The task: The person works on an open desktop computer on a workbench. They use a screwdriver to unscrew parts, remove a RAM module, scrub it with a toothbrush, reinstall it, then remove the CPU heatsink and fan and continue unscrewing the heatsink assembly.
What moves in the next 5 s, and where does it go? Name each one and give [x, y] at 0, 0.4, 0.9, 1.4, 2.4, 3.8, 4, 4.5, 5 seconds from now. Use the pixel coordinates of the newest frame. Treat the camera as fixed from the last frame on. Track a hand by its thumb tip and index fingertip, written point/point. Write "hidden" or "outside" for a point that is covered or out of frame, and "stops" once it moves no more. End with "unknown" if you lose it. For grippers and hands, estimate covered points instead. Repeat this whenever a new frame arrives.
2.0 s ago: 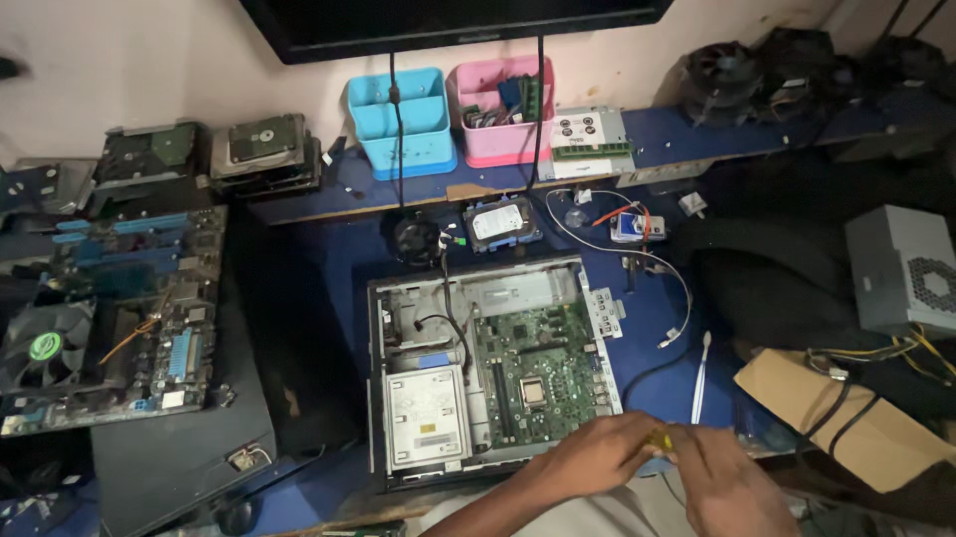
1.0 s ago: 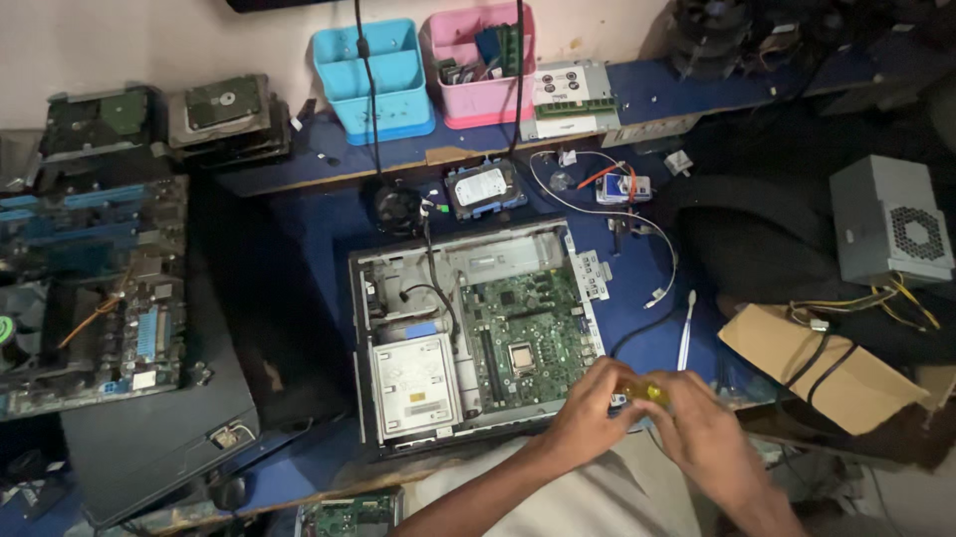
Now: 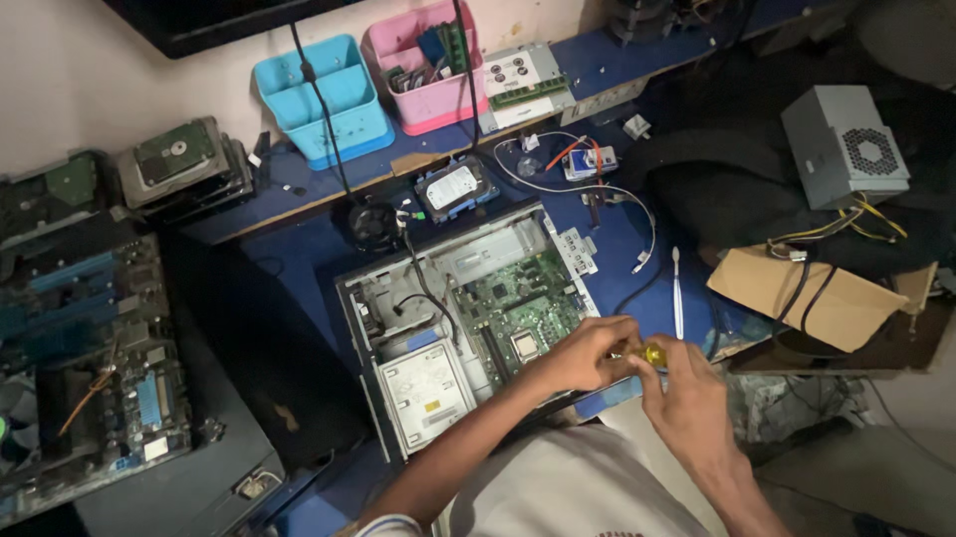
long yellow screwdriver: [635, 355] [704, 322] [706, 188] [665, 165] [655, 164] [711, 311] [705, 300] [697, 303] [691, 300]
left hand: [636, 363]/[631, 350] [578, 365]/[572, 341] [486, 378]/[484, 370] [471, 384]/[467, 377] [472, 391]/[468, 384] [505, 346]/[497, 335] [496, 345]/[494, 332] [490, 344]/[492, 334] [488, 342]/[490, 331]
right hand: [640, 361]/[656, 341] [776, 312]/[807, 286] [655, 90]/[660, 92] [615, 79]/[619, 72] [610, 66]/[612, 51] [838, 290]/[825, 295] [849, 287]/[835, 290] [840, 275]/[825, 275] [831, 263]/[816, 262]

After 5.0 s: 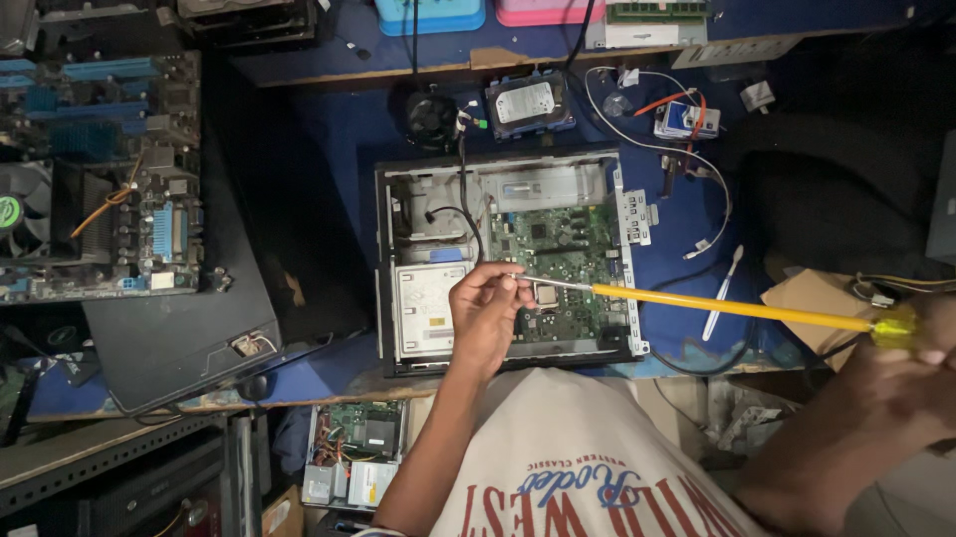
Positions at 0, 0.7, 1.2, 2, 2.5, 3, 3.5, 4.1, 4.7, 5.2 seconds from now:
long yellow screwdriver: [744, 309] [756, 259] [707, 222] [666, 204] [658, 205] [657, 208] [654, 209] [652, 210] [653, 214] [673, 228]
left hand: [513, 280]/[519, 271] [510, 282]/[505, 263] [490, 308]/[494, 289] [488, 310]/[492, 292] [487, 312]/[491, 292] [487, 310]/[492, 292] [489, 310]/[492, 292] [488, 313]/[492, 293] [488, 311]/[492, 292] [513, 294]/[517, 282]
right hand: [931, 325]/[911, 317] [929, 269]/[897, 273] [760, 217]/[810, 202] [674, 198]/[704, 181] [658, 201]/[689, 182] [659, 208]/[686, 195] [656, 209]/[685, 195] [653, 211]/[683, 196] [659, 217]/[684, 201] [693, 230]/[734, 216]

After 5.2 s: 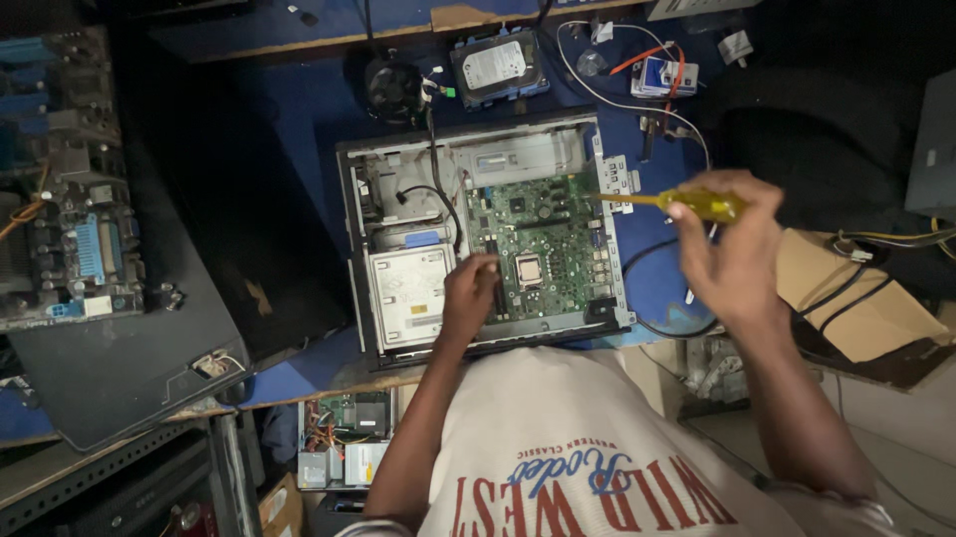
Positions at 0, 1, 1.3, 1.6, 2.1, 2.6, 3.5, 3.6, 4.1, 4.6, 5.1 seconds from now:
long yellow screwdriver: [660, 200] [694, 265] [703, 256] [709, 258] [736, 253] [731, 255] [713, 236] [713, 232] [718, 191] [649, 170] [640, 170]
left hand: [495, 272]/[499, 260] [523, 217]/[528, 206] [505, 210]/[507, 205] [482, 209]/[478, 200] [482, 211]/[484, 199] [486, 214]/[488, 205] [485, 216]/[480, 192] [489, 221]/[465, 180] [461, 264]/[465, 238] [463, 268]/[468, 248] [464, 269]/[470, 247]
right hand: [682, 201]/[724, 185] [745, 276]/[818, 285] [773, 271]/[838, 279] [794, 271]/[857, 276] [853, 284]/[906, 272] [849, 281]/[897, 268] [803, 244]/[869, 238] [808, 241]/[872, 238] [771, 194]/[848, 174] [666, 169]/[700, 131] [646, 169]/[673, 137]

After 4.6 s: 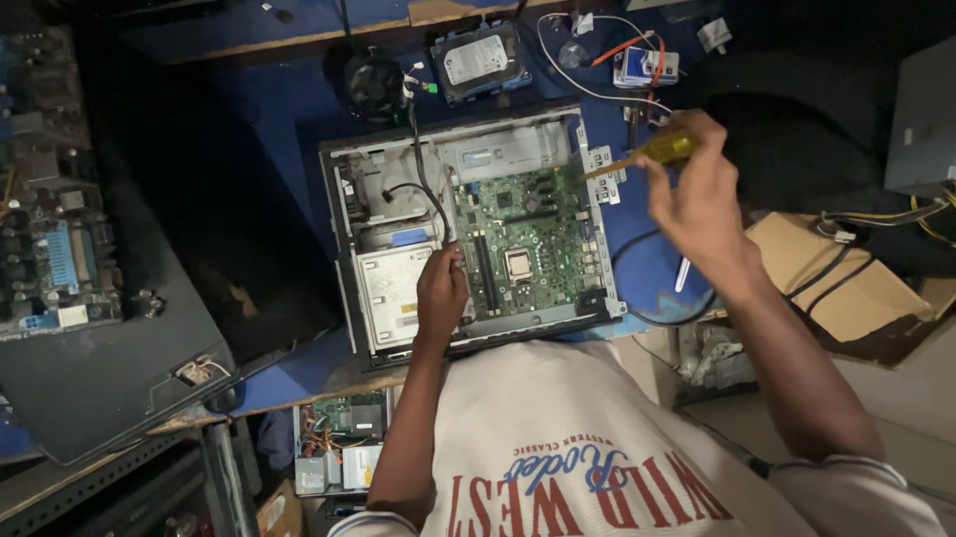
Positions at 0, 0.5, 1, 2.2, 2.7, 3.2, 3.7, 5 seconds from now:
long yellow screwdriver: [633, 158] [624, 158] [622, 159] [633, 120] [629, 139] [621, 150] hidden hidden
left hand: [453, 265]/[457, 244] [453, 266]/[459, 244] [453, 267]/[458, 245] [610, 150]/[631, 104] [621, 156]/[633, 124] [610, 163]/[620, 138] [617, 151]/[628, 132] [613, 148]/[617, 139]
right hand: [650, 156]/[682, 117] [631, 158]/[656, 123] [627, 157]/[653, 122] [623, 129]/[657, 94] [663, 155]/[640, 110] [648, 161]/[635, 122] [632, 115]/[664, 121] [622, 107]/[660, 117]

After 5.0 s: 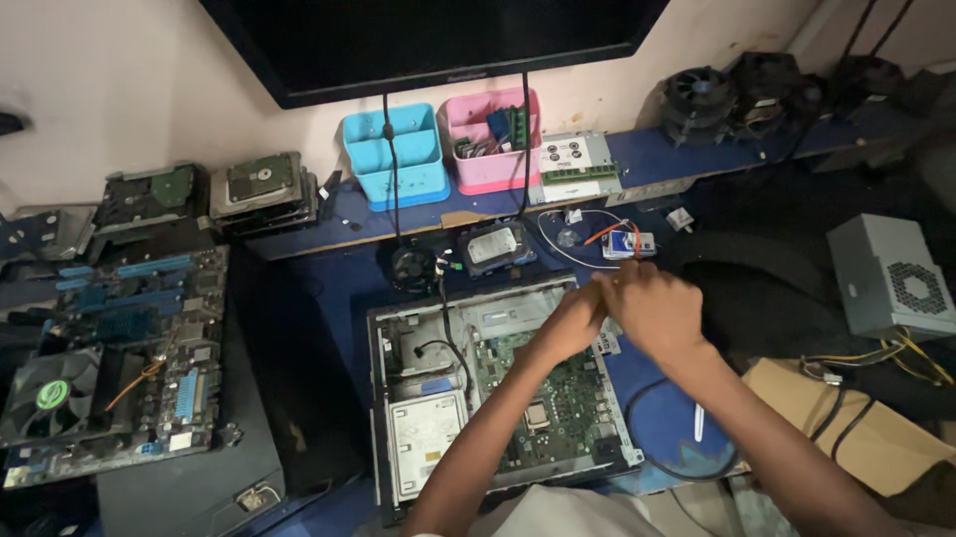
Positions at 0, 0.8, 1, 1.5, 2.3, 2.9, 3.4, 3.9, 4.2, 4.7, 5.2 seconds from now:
long yellow screwdriver: hidden [603, 286] hidden hidden hidden hidden hidden [613, 297] [589, 306] [433, 413] [446, 434]
hinged metal card retention latch: [608, 339] [608, 339] [608, 339] [608, 339] [608, 339] [608, 339] [608, 339] [608, 339] [608, 339] [590, 333] [589, 334]
left hand: [605, 307]/[607, 300] [598, 304]/[602, 294] [601, 308]/[610, 286] [606, 311]/[612, 291] [605, 316]/[610, 300] [607, 315]/[614, 300] [609, 311]/[612, 297] [605, 310]/[601, 298] [600, 314]/[590, 305] [422, 415]/[405, 405] [424, 430]/[412, 420]
right hand: [600, 277]/[632, 284] [599, 287]/[611, 280] [618, 302]/[614, 290] [620, 309]/[609, 289] [612, 304]/[614, 296] [613, 289]/[628, 289] [622, 308]/[608, 291] [610, 302]/[623, 290] [621, 318]/[638, 291] [577, 369]/[582, 333] [581, 384]/[583, 341]

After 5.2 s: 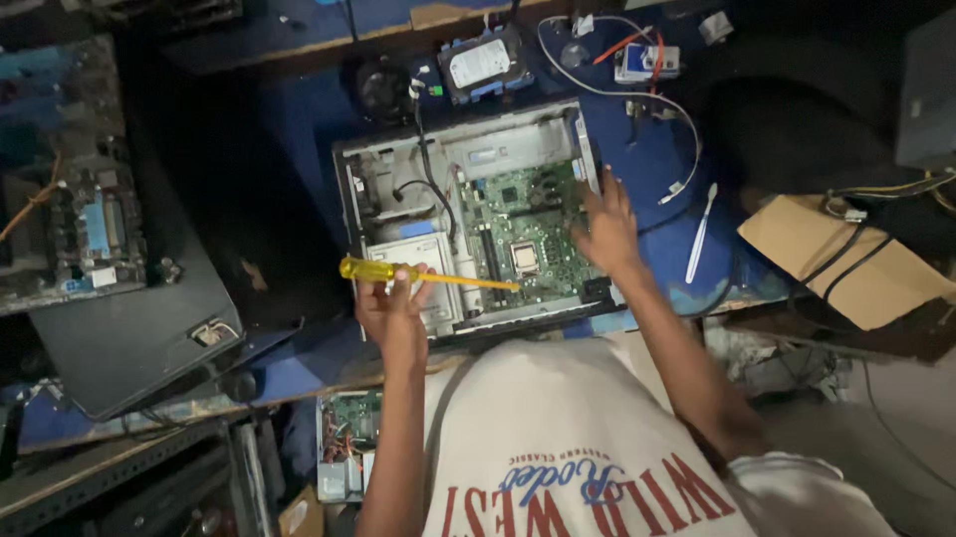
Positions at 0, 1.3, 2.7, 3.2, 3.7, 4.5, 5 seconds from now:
long yellow screwdriver: [426, 276] [634, 206] [631, 235] stops
green RAM module: outside outside outside outside outside [527, 267] [515, 273]
left hand: [404, 273]/[390, 263] [420, 300]/[401, 284] [416, 301]/[396, 286] [416, 300]/[397, 288] [416, 302]/[396, 290] [503, 263]/[519, 273] [513, 271]/[516, 278]
right hand: [574, 229]/[581, 181] [650, 253]/[649, 234] [655, 101]/[647, 93] outside outside [540, 277]/[534, 269] [660, 215]/[660, 208]

